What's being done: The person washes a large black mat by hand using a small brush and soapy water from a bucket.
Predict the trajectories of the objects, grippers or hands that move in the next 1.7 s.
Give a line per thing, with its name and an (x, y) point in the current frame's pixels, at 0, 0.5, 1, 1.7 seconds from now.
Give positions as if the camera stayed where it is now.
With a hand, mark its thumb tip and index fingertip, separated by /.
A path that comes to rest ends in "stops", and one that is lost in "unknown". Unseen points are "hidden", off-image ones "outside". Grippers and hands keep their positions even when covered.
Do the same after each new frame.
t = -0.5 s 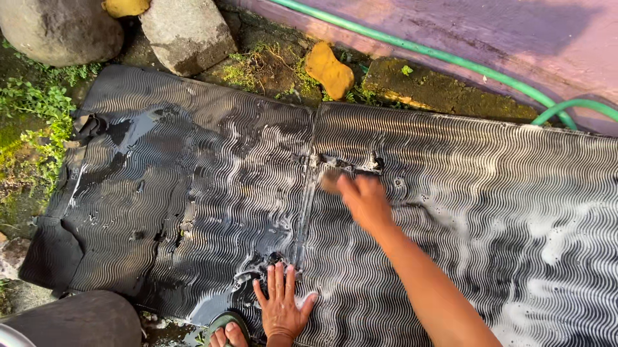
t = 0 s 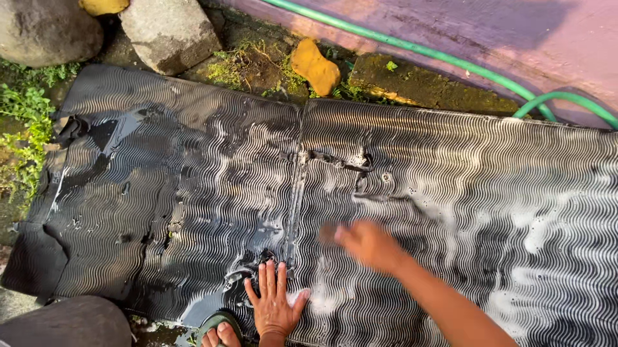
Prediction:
small brown scrub brush: (331, 234) (337, 289) (347, 309) (382, 285)
right hand: (339, 242)/(343, 244) (346, 279)/(350, 276) (365, 296)/(353, 282) (392, 288)/(390, 282)

